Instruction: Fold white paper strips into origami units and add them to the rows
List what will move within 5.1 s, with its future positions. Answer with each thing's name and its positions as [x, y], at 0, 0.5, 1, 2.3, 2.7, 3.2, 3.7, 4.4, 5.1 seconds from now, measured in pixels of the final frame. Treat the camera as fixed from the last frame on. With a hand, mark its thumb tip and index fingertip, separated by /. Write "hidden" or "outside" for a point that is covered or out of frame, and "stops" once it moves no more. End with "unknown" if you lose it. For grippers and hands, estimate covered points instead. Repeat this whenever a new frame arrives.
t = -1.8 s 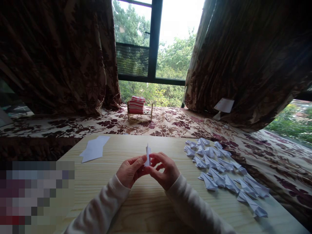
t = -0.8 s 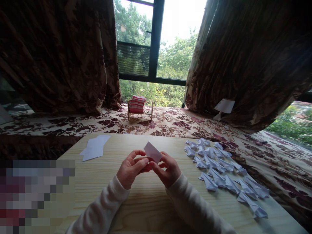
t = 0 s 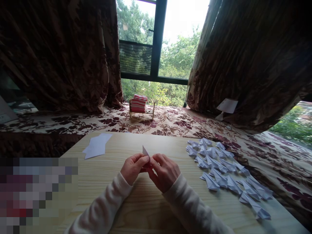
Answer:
white paper strip: [146, 153] [145, 153] [148, 157] [147, 205] [152, 215] [148, 218] [148, 219] [147, 223] [143, 220]
left hand: [150, 156]/[150, 161] [148, 153]/[148, 162] [148, 155]/[150, 161] [143, 194]/[141, 200] outside/[150, 216] outside/[150, 215] outside/[149, 213] outside/[148, 215] [137, 226]/[146, 205]
right hand: [149, 165]/[148, 162] [149, 167]/[147, 162] [150, 167]/[147, 168] [159, 186]/[159, 187] [161, 198]/[152, 192] [154, 212]/[150, 214] [153, 214]/[149, 216] [154, 217]/[149, 220] [155, 219]/[148, 217]

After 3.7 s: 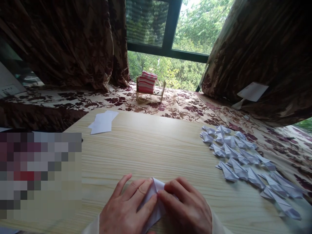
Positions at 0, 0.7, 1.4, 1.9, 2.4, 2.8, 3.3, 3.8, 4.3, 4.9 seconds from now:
white paper strip: [157, 201] [156, 205] [153, 204] [159, 204] [159, 217] [163, 221] [163, 222] [163, 223] [160, 216] [168, 155]
left hand: [154, 226]/[158, 195] [155, 230]/[157, 198] [147, 211]/[157, 189] [161, 203]/[165, 186] [155, 209]/[159, 192] [159, 220]/[160, 197] [161, 221]/[162, 200] [161, 224]/[161, 202] [158, 161]/[159, 163] [171, 134]/[170, 142]
right hand: [163, 198]/[158, 198] [166, 202]/[159, 202] [165, 203]/[157, 199] [167, 206]/[158, 198] [167, 206]/[160, 205] [188, 218]/[173, 207] [164, 197]/[158, 185] [186, 168]/[180, 165] [169, 179]/[171, 180] [175, 134]/[172, 139]

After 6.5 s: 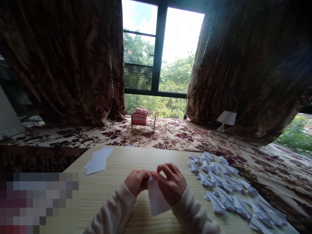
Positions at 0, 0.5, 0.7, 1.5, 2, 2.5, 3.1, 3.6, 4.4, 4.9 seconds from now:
white paper strip: [156, 196] [159, 193] [161, 192] [162, 190] [163, 201] [166, 197] [161, 161] [158, 168] [162, 180] [158, 182]
left hand: [153, 176]/[157, 176] [155, 180]/[162, 175] [157, 178]/[162, 176] [157, 176]/[157, 180] [161, 173]/[158, 178] [161, 177]/[157, 183] [154, 167]/[151, 168] [157, 169]/[158, 172] [161, 175]/[162, 175] [158, 172]/[160, 173]
right hand: [158, 175]/[150, 173] [160, 175]/[157, 171] [159, 174]/[161, 177] [163, 168]/[162, 176] [160, 177]/[162, 185] [160, 177]/[164, 183] [162, 170]/[161, 174] [162, 172]/[164, 179] [167, 171]/[162, 169] [168, 177]/[158, 173]

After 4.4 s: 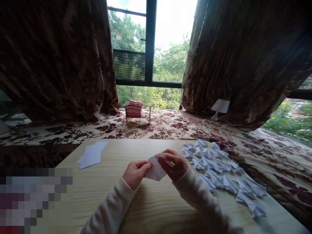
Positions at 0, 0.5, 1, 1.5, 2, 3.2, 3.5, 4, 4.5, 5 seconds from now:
white paper strip: [156, 168] [152, 170] [151, 170] [149, 171] [153, 170] [160, 163] [156, 163] [154, 169] [150, 170] [152, 165]
left hand: [154, 164]/[156, 164] [151, 161]/[153, 162] [150, 157]/[152, 163] [150, 158]/[151, 161] [154, 160]/[155, 164] [155, 162]/[155, 162] [153, 161]/[154, 159] [152, 160]/[153, 161] [150, 160]/[151, 162] [151, 163]/[155, 159]
right hand: [160, 160]/[155, 158] [161, 165]/[151, 162] [159, 166]/[149, 164] [156, 170]/[148, 166] [155, 165]/[157, 171] [160, 154]/[159, 154] [157, 159]/[155, 155] [157, 161]/[151, 158] [155, 167]/[146, 161] [156, 164]/[148, 159]

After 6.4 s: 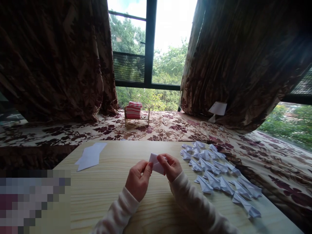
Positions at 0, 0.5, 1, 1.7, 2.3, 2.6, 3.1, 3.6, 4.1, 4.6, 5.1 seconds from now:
white paper strip: [157, 164] [153, 175] [152, 173] [155, 162] [158, 167] [157, 162] [156, 171] [156, 167] [149, 160] [146, 165] [154, 166]
left hand: [153, 165]/[153, 175] [149, 162]/[149, 170] [149, 161]/[149, 169] [151, 162]/[152, 167] [153, 165]/[153, 174] [153, 165]/[153, 170] [151, 164]/[150, 170] [155, 165]/[155, 173] [146, 159]/[147, 164] [146, 158]/[151, 163] [151, 170]/[157, 168]
right hand: [158, 156]/[157, 161] [151, 166]/[150, 172] [151, 164]/[151, 169] [160, 156]/[158, 162] [160, 153]/[158, 155] [159, 155]/[157, 158] [153, 163]/[155, 167] [157, 156]/[157, 165] [157, 160]/[157, 164] [149, 170]/[149, 162] [158, 159]/[155, 163]

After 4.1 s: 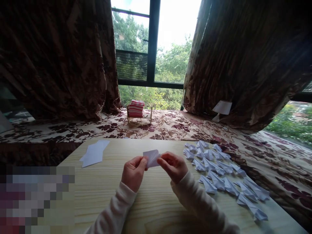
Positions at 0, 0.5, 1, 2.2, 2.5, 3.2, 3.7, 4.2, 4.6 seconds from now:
white paper strip: [152, 159] [149, 164] [157, 164] [151, 167] [152, 168] [153, 194] [154, 198] [157, 200] [157, 204]
left hand: [149, 157]/[150, 163] [149, 157]/[154, 161] [153, 168]/[159, 167] [151, 159]/[153, 161] [153, 161]/[155, 162] [147, 184]/[145, 190] [146, 191]/[143, 193] [149, 193]/[151, 196] [150, 192]/[151, 199]
right hand: [160, 159]/[160, 163] [152, 168]/[152, 160] [161, 158]/[158, 162] [158, 162]/[157, 162] [158, 162]/[157, 162] [158, 184]/[162, 190] [160, 191]/[161, 195] [160, 192]/[160, 197] [158, 198]/[159, 200]

